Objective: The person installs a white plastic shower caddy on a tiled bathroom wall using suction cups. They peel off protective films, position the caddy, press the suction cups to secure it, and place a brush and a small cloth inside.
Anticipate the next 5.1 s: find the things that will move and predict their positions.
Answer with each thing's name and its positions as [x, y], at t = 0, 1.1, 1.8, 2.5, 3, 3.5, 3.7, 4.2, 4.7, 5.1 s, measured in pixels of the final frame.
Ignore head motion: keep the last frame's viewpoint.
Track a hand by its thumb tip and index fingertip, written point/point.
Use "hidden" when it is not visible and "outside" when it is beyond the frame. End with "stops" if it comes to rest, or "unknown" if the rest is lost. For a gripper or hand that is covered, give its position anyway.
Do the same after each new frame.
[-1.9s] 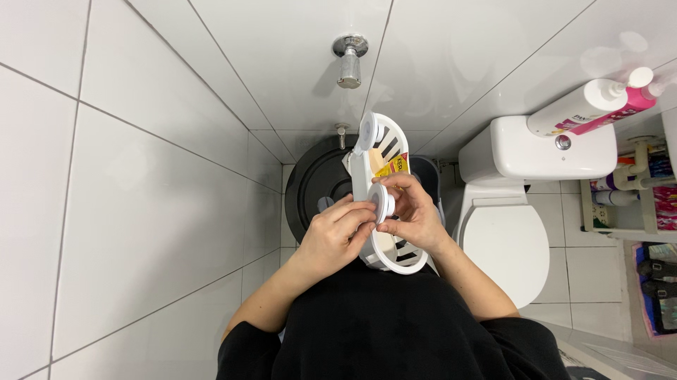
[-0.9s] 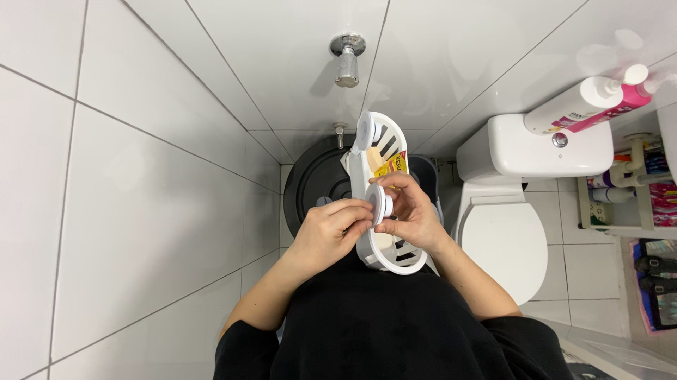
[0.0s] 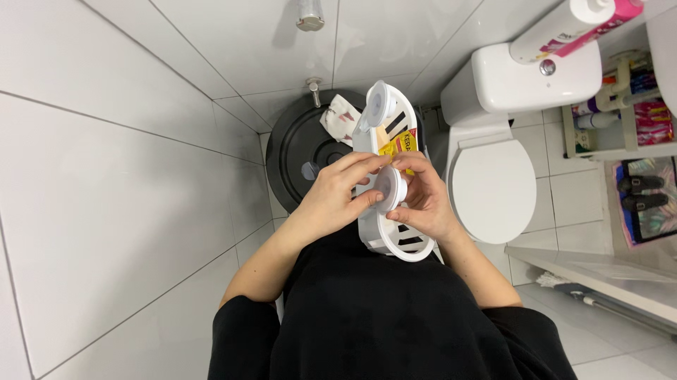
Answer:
white plastic shower caddy: [395, 174] [375, 181] [365, 166] [365, 156] [365, 152] [366, 153] [366, 154] [366, 156] [365, 160] [368, 163]
left hand: [383, 195]/[390, 157] [364, 202]/[362, 171] [356, 187]/[353, 157] [356, 169]/[352, 145] [357, 164]/[353, 143] [357, 166]/[352, 141] [356, 167]/[350, 145] [356, 170]/[352, 149] [356, 173]/[346, 145] [356, 175]/[349, 154]
right hand: [388, 218]/[395, 167] [372, 225]/[369, 172] [366, 209]/[361, 158] [363, 200]/[357, 151] [364, 197]/[360, 147] [362, 196]/[357, 144] [362, 198]/[356, 146] [362, 201]/[356, 149] [361, 205]/[356, 153] [363, 208]/[358, 156]

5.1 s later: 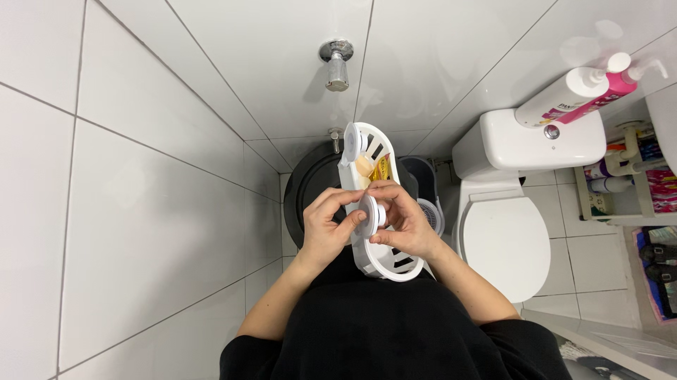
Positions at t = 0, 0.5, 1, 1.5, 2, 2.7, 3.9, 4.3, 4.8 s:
left hand: [367, 212]/[361, 193] [367, 213]/[362, 199] [369, 220]/[359, 222] [372, 218]/[362, 225] [371, 218]/[358, 225] stops

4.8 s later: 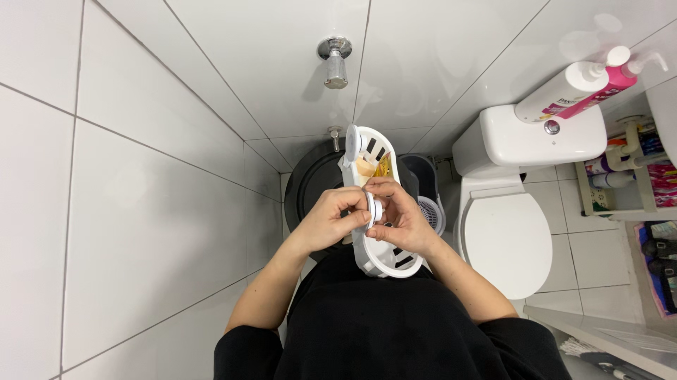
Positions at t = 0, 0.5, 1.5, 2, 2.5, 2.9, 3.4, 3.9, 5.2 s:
left hand: [369, 216]/[357, 221] [365, 216]/[357, 222] [363, 204]/[363, 216] [366, 210]/[367, 192] [366, 214]/[365, 196] [366, 215]/[364, 200] [367, 215]/[365, 202] [363, 215]/[361, 201] [362, 204]/[360, 198]

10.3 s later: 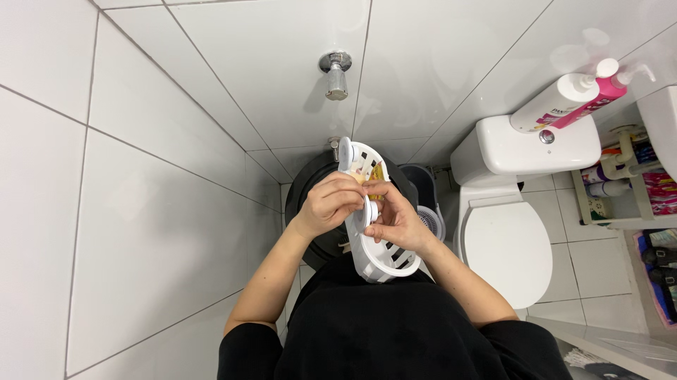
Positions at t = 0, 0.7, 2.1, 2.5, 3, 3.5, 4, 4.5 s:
white plastic shower caddy: [374, 211] [375, 208] [376, 210] [377, 211] [375, 212] [376, 212] [379, 216] [381, 228]
clear round protective film: hidden hidden [363, 205] [360, 203] [350, 206] [344, 228] [317, 218] [324, 223]
left hand: [365, 205]/[358, 202] [365, 203]/[363, 197] [369, 195]/[361, 195] [365, 199]/[358, 200] [353, 202]/[348, 203] [343, 222]/[342, 227] [304, 210]/[307, 210] [316, 222]/[317, 217]
right hand: [365, 231]/[363, 194] [364, 227]/[361, 190] [366, 224]/[363, 189] [367, 220]/[365, 186] [365, 220]/[363, 186] [367, 218]/[366, 185] [377, 226]/[379, 192] [378, 242]/[379, 212]

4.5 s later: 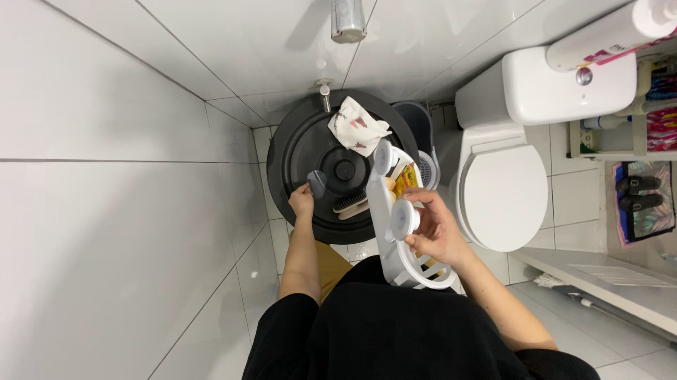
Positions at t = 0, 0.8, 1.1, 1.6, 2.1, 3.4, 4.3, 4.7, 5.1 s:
white plastic shower caddy: [408, 218] [402, 221] [401, 198] [393, 173] [394, 175] outside outside outside outside
left hand: [308, 184]/[308, 178] [327, 183]/[319, 175] [336, 204]/[371, 184] [360, 162]/[404, 158] [345, 148]/[409, 139] [272, 4]/outside [323, 21]/outside [333, 12]/outside [327, 5]/outside
right hand: [405, 237]/[405, 197] [396, 240]/[395, 199] [389, 230]/[395, 185] [527, 139]/[550, 109] [506, 117]/[467, 105] outside [496, 22]/outside [494, 0]/outside outside

